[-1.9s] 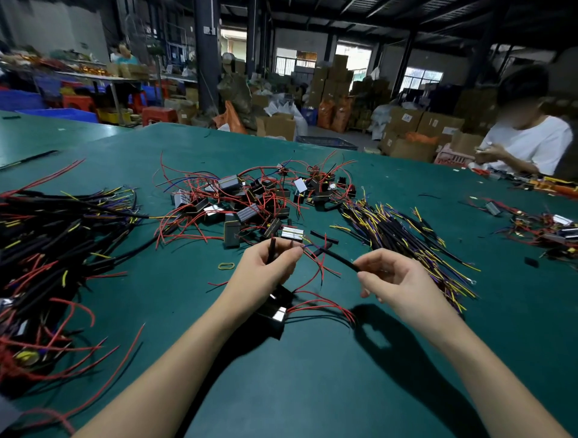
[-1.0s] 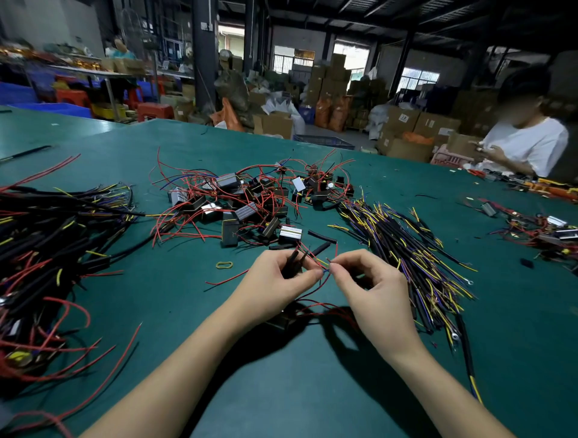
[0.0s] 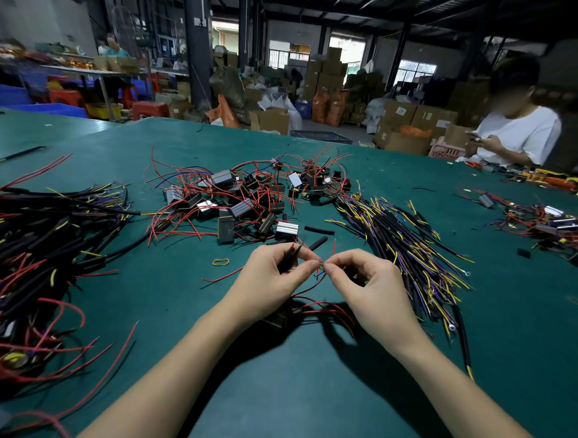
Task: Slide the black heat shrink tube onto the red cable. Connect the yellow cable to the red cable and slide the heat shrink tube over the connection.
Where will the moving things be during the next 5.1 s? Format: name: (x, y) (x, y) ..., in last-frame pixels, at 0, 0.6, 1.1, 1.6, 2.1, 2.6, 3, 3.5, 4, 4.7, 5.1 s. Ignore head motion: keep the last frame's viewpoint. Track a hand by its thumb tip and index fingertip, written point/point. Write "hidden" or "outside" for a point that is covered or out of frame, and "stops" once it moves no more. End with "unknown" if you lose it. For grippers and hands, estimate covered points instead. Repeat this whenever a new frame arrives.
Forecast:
black sleeved cable with yellow and purple wires: (358, 278) (359, 278) (360, 278) (357, 283) (364, 276) (363, 278) (370, 271) (354, 268) (357, 269) (351, 281) (428, 318)
black heat shrink tube: (289, 258) (291, 259) (289, 266) (290, 262) (287, 248) (288, 258) (289, 265) (275, 263) (279, 263) (280, 264) (285, 266)
left hand: (318, 260)/(319, 267) (319, 260)/(320, 266) (316, 267)/(314, 273) (324, 273)/(322, 275) (306, 240)/(299, 251) (293, 241)/(299, 249) (300, 240)/(315, 244) (306, 253)/(316, 256) (312, 252)/(315, 259) (314, 259)/(314, 268) (315, 259)/(315, 268)
right hand: (325, 266)/(323, 271) (329, 268)/(328, 273) (329, 272)/(329, 277) (329, 276)/(328, 280) (336, 268)/(337, 272) (337, 266)/(338, 271) (340, 254)/(338, 257) (322, 259)/(320, 262) stops

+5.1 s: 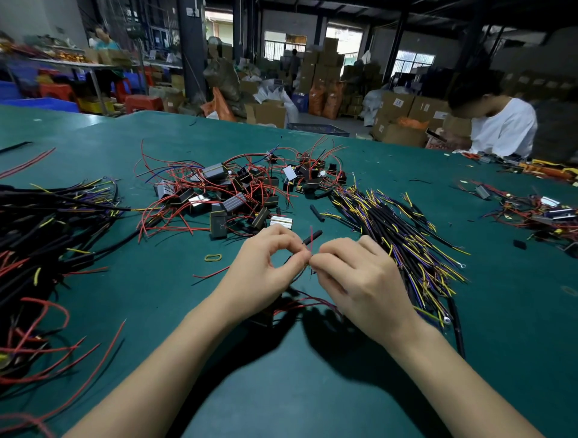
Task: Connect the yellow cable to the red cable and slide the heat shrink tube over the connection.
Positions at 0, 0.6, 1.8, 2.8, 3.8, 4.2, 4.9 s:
black sleeved cable with yellow and purple wires: (423, 312) (355, 266) (355, 265) (352, 294) (355, 266) (435, 298) (355, 261)
black modules with red cables: (267, 315) (283, 311) (296, 304) (263, 306) (278, 313) (291, 310) (289, 311)
black heat shrink tube: (278, 261) (286, 264) (290, 261) (272, 248) (295, 266) (296, 266) (292, 263)
left hand: (308, 253)/(309, 263) (314, 254)/(310, 256) (314, 248)/(312, 252) (312, 251)/(313, 259) (320, 263)/(313, 255) (326, 257)/(317, 263) (321, 251)/(318, 257)
right hand: (319, 255)/(316, 258) (312, 262)/(313, 265) (316, 258)/(313, 259) (316, 257)/(307, 266) (320, 256)/(321, 264) (334, 256)/(333, 263) (320, 253)/(322, 260)

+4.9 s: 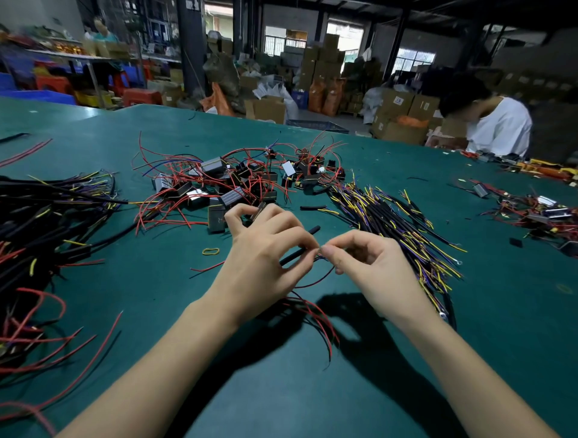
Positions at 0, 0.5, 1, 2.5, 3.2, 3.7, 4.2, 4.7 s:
black sleeved cable with yellow and purple wires: (354, 256) (420, 297) (394, 331) (351, 266) (365, 284) (365, 285) (355, 280) (353, 287)
black modules with red cables: (287, 305) (279, 303) (291, 308) (285, 308) (270, 295) (269, 296) (258, 291) (265, 299)
black heat shrink tube: (291, 257) (291, 247) hidden (290, 261) (295, 258) (293, 264) (273, 275) hidden
left hand: (320, 246)/(316, 252) (318, 244)/(315, 256) (317, 244)/(312, 259) (319, 251)/(315, 253) (305, 235)/(321, 251) (308, 247)/(322, 274) (300, 266)/(311, 267) (309, 254)/(311, 255)
right hand: (318, 248)/(320, 255) (328, 242)/(331, 253) (324, 256)/(325, 270) (326, 248)/(322, 250) (330, 244)/(321, 241) (327, 248)/(323, 257) (323, 256)/(314, 253) (324, 263)/(316, 271)

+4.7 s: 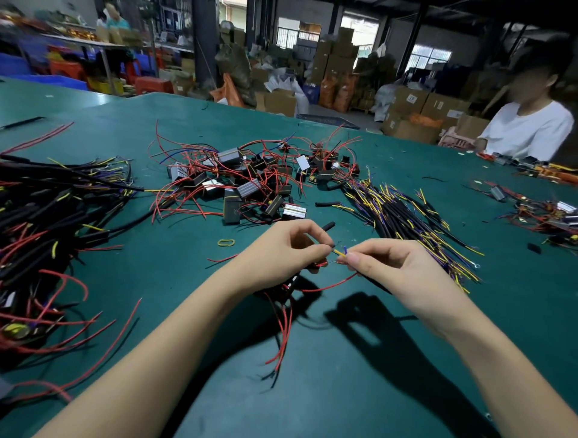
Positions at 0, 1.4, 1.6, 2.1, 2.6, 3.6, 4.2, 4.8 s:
black sleeved cable with yellow and purple wires: (376, 283) (374, 269) (372, 267) (366, 272) (376, 272) (378, 274) (375, 278) (360, 284)
black modules with red cables: (282, 291) (290, 297) (291, 296) (297, 310) (295, 306) (276, 296) (282, 300) (280, 299)
left hand: (328, 248)/(329, 249) (342, 255)/(337, 265) (339, 249)/(328, 266) (343, 258)/(336, 258) (340, 255)/(341, 257) (325, 256)/(334, 258) (332, 261)/(332, 271) (328, 258)/(324, 272)
right hand: (346, 257)/(337, 265) (338, 265)/(341, 273) (340, 263)/(345, 271) (341, 265)/(348, 272) (342, 267)/(347, 274) (338, 268)/(339, 274) (335, 274)/(337, 281) (345, 269)/(344, 274)

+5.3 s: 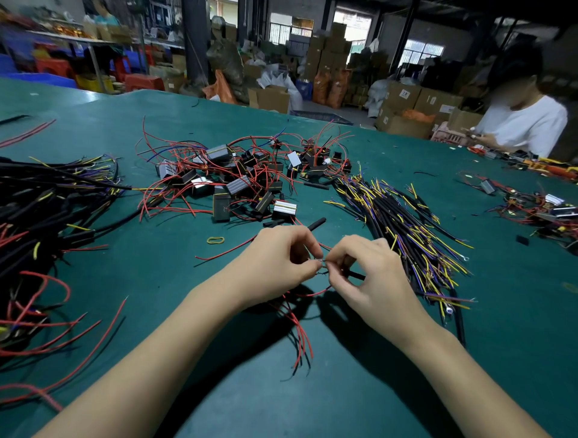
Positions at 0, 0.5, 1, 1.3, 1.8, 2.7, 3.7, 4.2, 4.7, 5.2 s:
black sleeved cable with yellow and purple wires: (358, 275) (427, 283) (362, 263) (355, 273) (350, 264) (358, 269) (376, 263) (367, 268) (365, 264) (368, 277)
black modules with red cables: (282, 302) (288, 312) (291, 315) (291, 314) (288, 312) (295, 310) (295, 311) (291, 309) (297, 312) (288, 308)
left hand: (321, 261)/(322, 259) (322, 252)/(321, 259) (324, 250)/(321, 254) (322, 250)/(320, 256) (317, 250)/(317, 257) (321, 248)/(319, 255) (330, 248)/(328, 259) (326, 256)/(327, 252) (335, 248)/(323, 252) (328, 256)/(327, 265)
right hand: (329, 267)/(332, 270) (339, 259)/(334, 264) (326, 261)/(327, 261) (329, 262)/(337, 268) (326, 266)/(327, 269) (329, 263)/(327, 266) (334, 252)/(335, 255) (334, 251)/(335, 254) (335, 250)/(336, 259) (338, 252)/(331, 255)

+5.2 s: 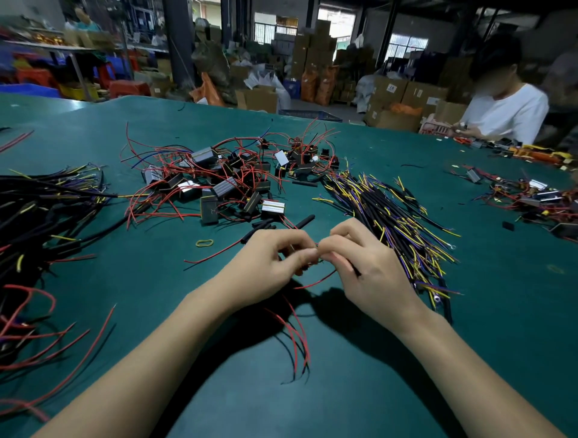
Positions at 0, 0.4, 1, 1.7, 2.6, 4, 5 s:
black sleeved cable with yellow and purple wires: (356, 270) (349, 266) (356, 261) (353, 254) (347, 254) (366, 257) (348, 255)
black modules with red cables: (278, 305) (276, 305) (273, 305) (257, 300) (281, 303) (259, 296) (256, 294)
black heat shrink tube: hidden (291, 261) (291, 255) (308, 255) (304, 252) (306, 255) (303, 250)
left hand: (316, 251)/(316, 260) (314, 262)/(313, 256) (317, 249)/(316, 244) (306, 252)/(314, 252) (320, 253)/(327, 247) (304, 259)/(301, 256) (296, 254)/(300, 254)
right hand: (325, 246)/(319, 250) (318, 257)/(320, 258) (325, 246)/(326, 250) (325, 248)/(321, 250) (330, 245)/(328, 233) (335, 252)/(334, 263) (328, 249)/(317, 250)

